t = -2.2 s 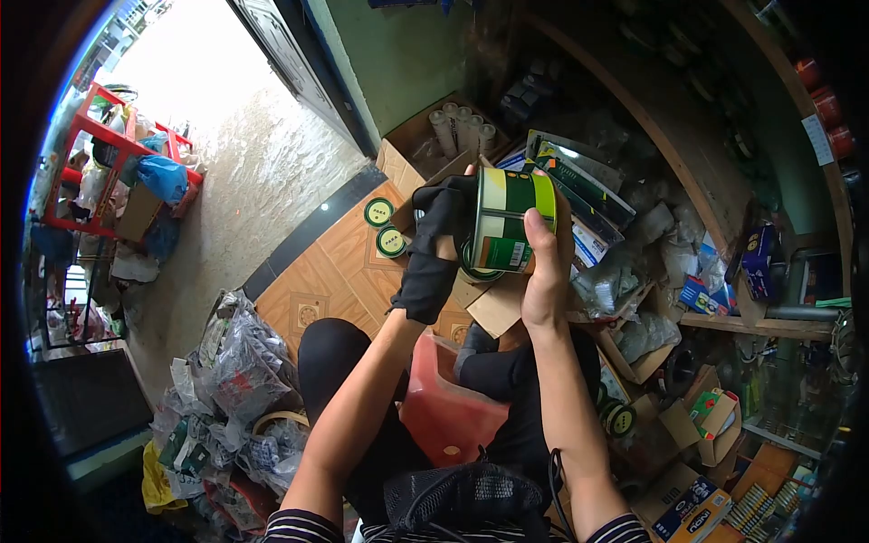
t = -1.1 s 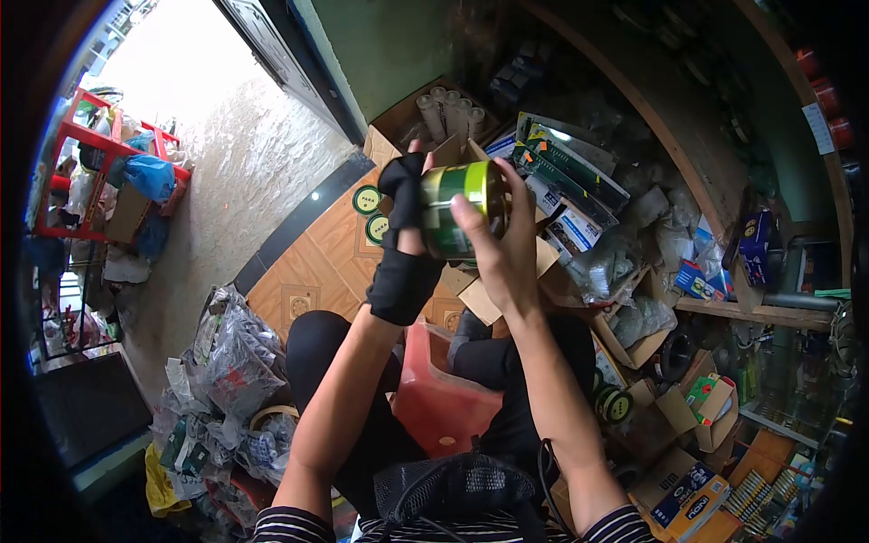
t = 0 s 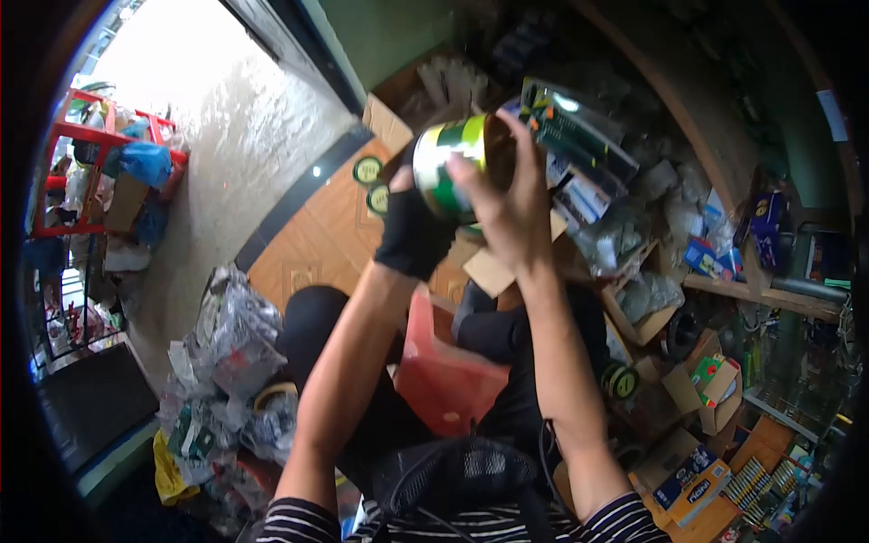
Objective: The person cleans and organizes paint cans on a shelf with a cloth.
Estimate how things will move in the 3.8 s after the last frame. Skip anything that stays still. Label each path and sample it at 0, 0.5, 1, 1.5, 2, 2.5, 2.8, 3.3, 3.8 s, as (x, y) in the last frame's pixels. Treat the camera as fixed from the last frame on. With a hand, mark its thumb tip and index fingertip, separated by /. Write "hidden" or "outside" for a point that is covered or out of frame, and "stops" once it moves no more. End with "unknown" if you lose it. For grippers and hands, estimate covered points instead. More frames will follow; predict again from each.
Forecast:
green and yellow PAKA paint can: (462, 168) (432, 216) (470, 185) (448, 241) (444, 200) (407, 185) (421, 176) (459, 191) (433, 166)
black cloth with grey trim: (414, 228) (418, 256) (395, 226) (385, 216) (383, 239) (422, 273) (495, 203) (404, 205) (442, 194)
left hand: (417, 147)/(447, 127) (398, 153)/(441, 118) (411, 154)/(435, 116) (417, 194)/(445, 170) (387, 159)/(444, 136) (328, 153)/(391, 113) (353, 155)/(419, 114) (441, 177)/(454, 136) (421, 162)/(426, 146)
right hand: (445, 166)/(494, 117) (438, 182)/(443, 135) (462, 167)/(486, 138) (502, 163)/(487, 142) (538, 143)/(525, 138) (443, 258)/(438, 206) (469, 200)/(476, 161) (489, 176)/(499, 141) (437, 208)/(487, 113)

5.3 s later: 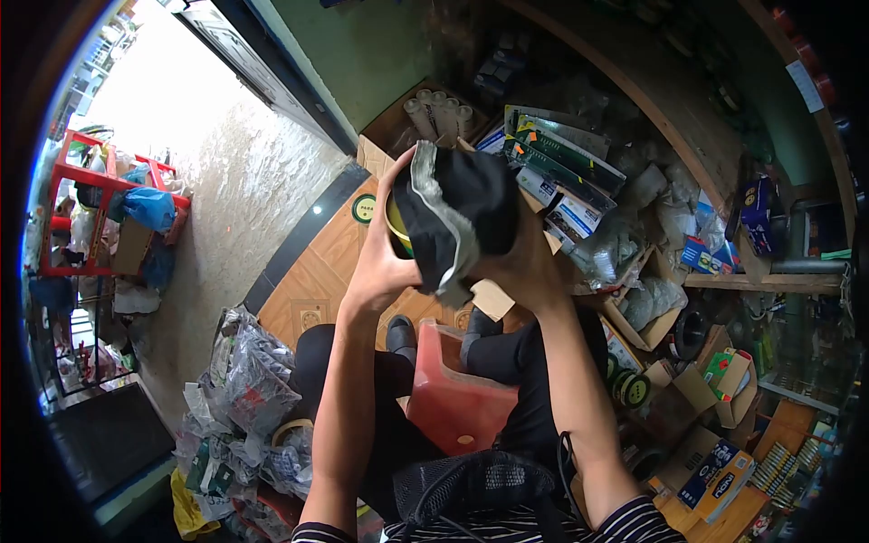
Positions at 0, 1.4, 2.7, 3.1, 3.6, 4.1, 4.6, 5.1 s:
green and yellow PAKA paint can: (410, 224) (420, 240) (442, 234) (432, 240) (399, 219) (393, 209) (402, 239) (382, 237)
black cloth with grey trim: (459, 217) (488, 219) (505, 210) (478, 216) (434, 224) (435, 213) (442, 220) (422, 232)
left hand: (454, 266)/(413, 150) (329, 201)/(403, 167) (365, 206)/(428, 187) (406, 226)/(426, 183) (337, 205)/(411, 182) (354, 197)/(381, 182) (343, 188)/(412, 187) (352, 190)/(395, 185)
right hand: (450, 261)/(479, 165) (470, 197)/(456, 167) (484, 194)/(479, 160) (479, 207)/(495, 152) (401, 271)/(467, 157) (398, 259)/(474, 166) (413, 236)/(453, 177) (399, 286)/(444, 167)

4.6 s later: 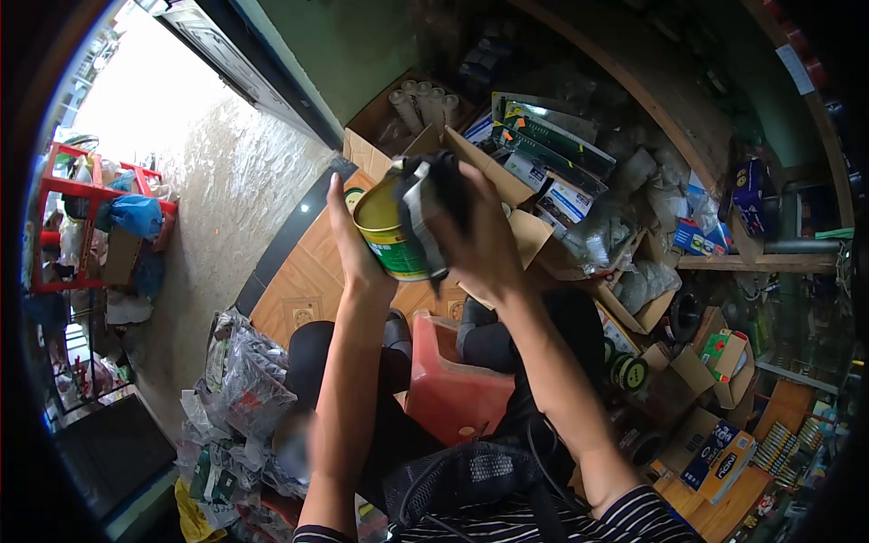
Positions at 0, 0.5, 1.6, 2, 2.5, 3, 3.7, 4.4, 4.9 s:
green and yellow PAKA paint can: (394, 228) (373, 226) (399, 237) (395, 222) hidden hidden (343, 240) (361, 221) (368, 223)
black cloth with grey trim: (434, 206) (415, 218) (433, 149) (405, 178) (390, 215) (378, 201) (547, 182) (542, 173) (536, 176)
left hand: (331, 178)/(402, 175) (341, 180)/(384, 174) (373, 189)/(421, 164) (362, 193)/(402, 163) (350, 213)/(379, 172) (325, 213)/(368, 171) (344, 217)/(321, 225) (370, 223)/(348, 213) (363, 233)/(353, 212)
right hand: (405, 224)/(444, 162) (393, 276)/(435, 152) (428, 214)/(415, 141) (381, 256)/(405, 172) (395, 265)/(385, 203) (392, 280)/(393, 186) (581, 149)/(573, 137) (580, 145)/(559, 137) (571, 145)/(554, 137)

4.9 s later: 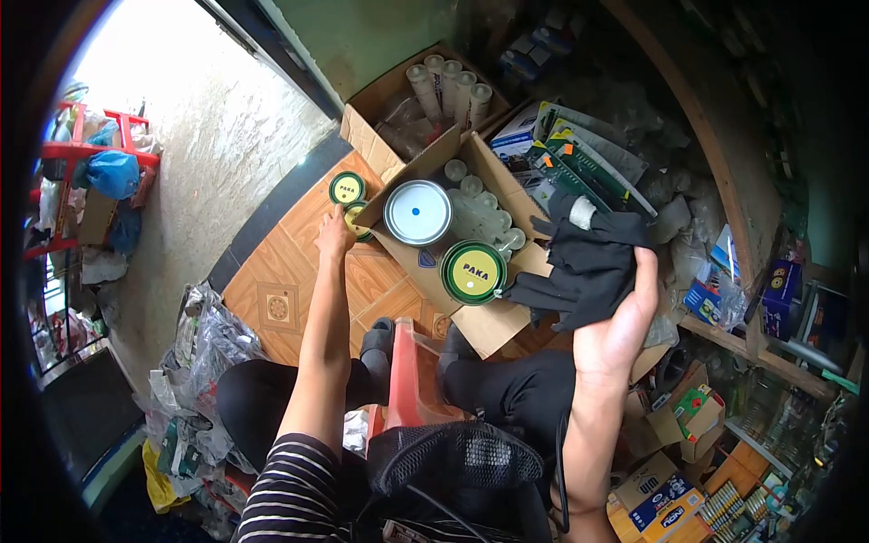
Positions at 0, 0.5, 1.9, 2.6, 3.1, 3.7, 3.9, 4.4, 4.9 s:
black cloth with grey trim: (587, 265) (507, 217) (355, 438) (450, 392) (538, 400) (450, 473) (435, 459) (407, 221) (346, 156)
left hand: (350, 231)/(342, 204) (319, 236)/(332, 238) (361, 418)/(385, 373) (430, 376)/(447, 355) (524, 375)/(530, 348) (501, 336)/(508, 310) (506, 301)/(500, 282) (482, 206)/(471, 201) (409, 134)/(393, 121)
right hand: (646, 243)/(625, 217) (538, 228)/(526, 216) (420, 489)/(427, 469) (526, 409)/(501, 378) (447, 511)/(453, 496) outside outside (618, 221)/(618, 212) (692, 20)/(705, 9)

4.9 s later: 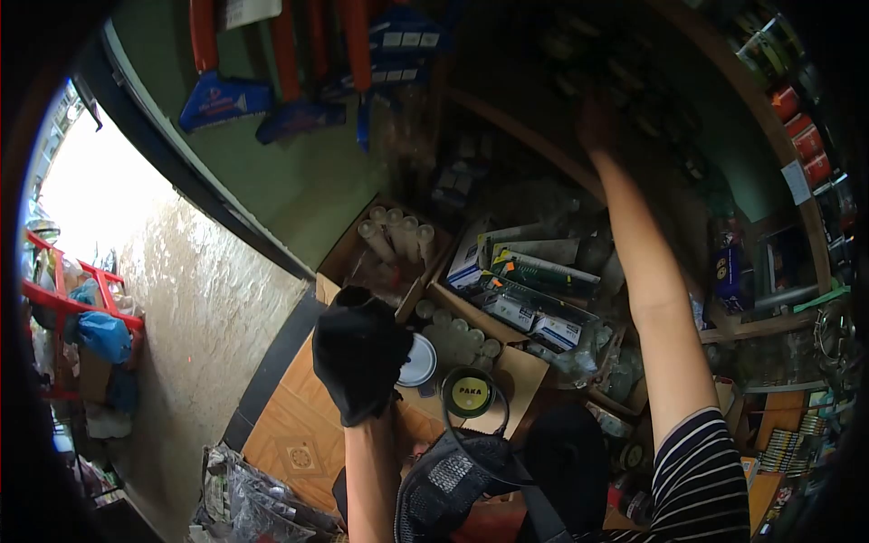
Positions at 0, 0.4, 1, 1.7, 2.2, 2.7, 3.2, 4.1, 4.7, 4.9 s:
black cloth with grey trim: (360, 353) (359, 362) (360, 365) (347, 434) (440, 514) (459, 495) (423, 490) (430, 485) (445, 514) (438, 491)
green and yellow PAKA paint can: hidden (585, 106) (586, 109) (391, 419) (518, 496) (506, 473) (470, 458) (487, 458) (497, 482) (488, 472)
left hand: (398, 326)/(385, 320) (390, 333)/(375, 330) (385, 325)/(387, 297) (335, 397)/(369, 370) (441, 483)/(470, 442) (443, 448)/(482, 417) (451, 459)/(444, 426) (422, 449)/(453, 414) (464, 484)/(480, 446) (449, 459)/(469, 431)
right hand: (576, 101)/(584, 82) (572, 125)/(588, 111) (565, 114)/(581, 96) (388, 475)/(415, 382) outside/(609, 490) (513, 538)/(584, 440) (502, 510)/(500, 418) (492, 502)/(534, 443) (501, 520)/(529, 458) (496, 498)/(508, 444)

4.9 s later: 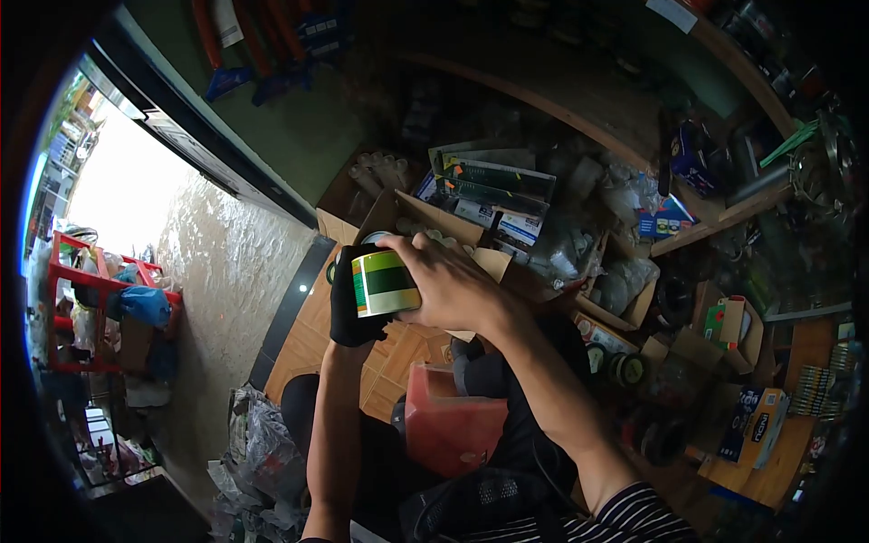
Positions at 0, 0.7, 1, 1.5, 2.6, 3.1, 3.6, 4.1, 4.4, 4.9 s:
black cloth with grey trim: (349, 301) (352, 317) (344, 311) (364, 301) (326, 294) (348, 309) (358, 303) (305, 294) (319, 303) (351, 325)
green and yellow PAKA paint can: (387, 281) (379, 274) (379, 280) (398, 279) (360, 260) (373, 257) (390, 238) (420, 225) (420, 226) (392, 265)
left hand: (351, 261)/(375, 249) (342, 267)/(376, 250) (338, 262)/(369, 248) (369, 260)/(387, 248) (320, 254)/(347, 230) (385, 275)/(372, 237) (396, 273)/(371, 229) (336, 258)/(306, 223) (343, 265)/(323, 226) (373, 274)/(361, 231)
right hand: (400, 315)/(386, 237) (389, 312)/(385, 225) (392, 311)/(391, 233) (387, 316)/(391, 243) (339, 307)/(373, 210) (362, 296)/(401, 193) (373, 272)/(427, 182) (420, 223)/(425, 187) (433, 222)/(419, 194) (421, 248)/(386, 231)

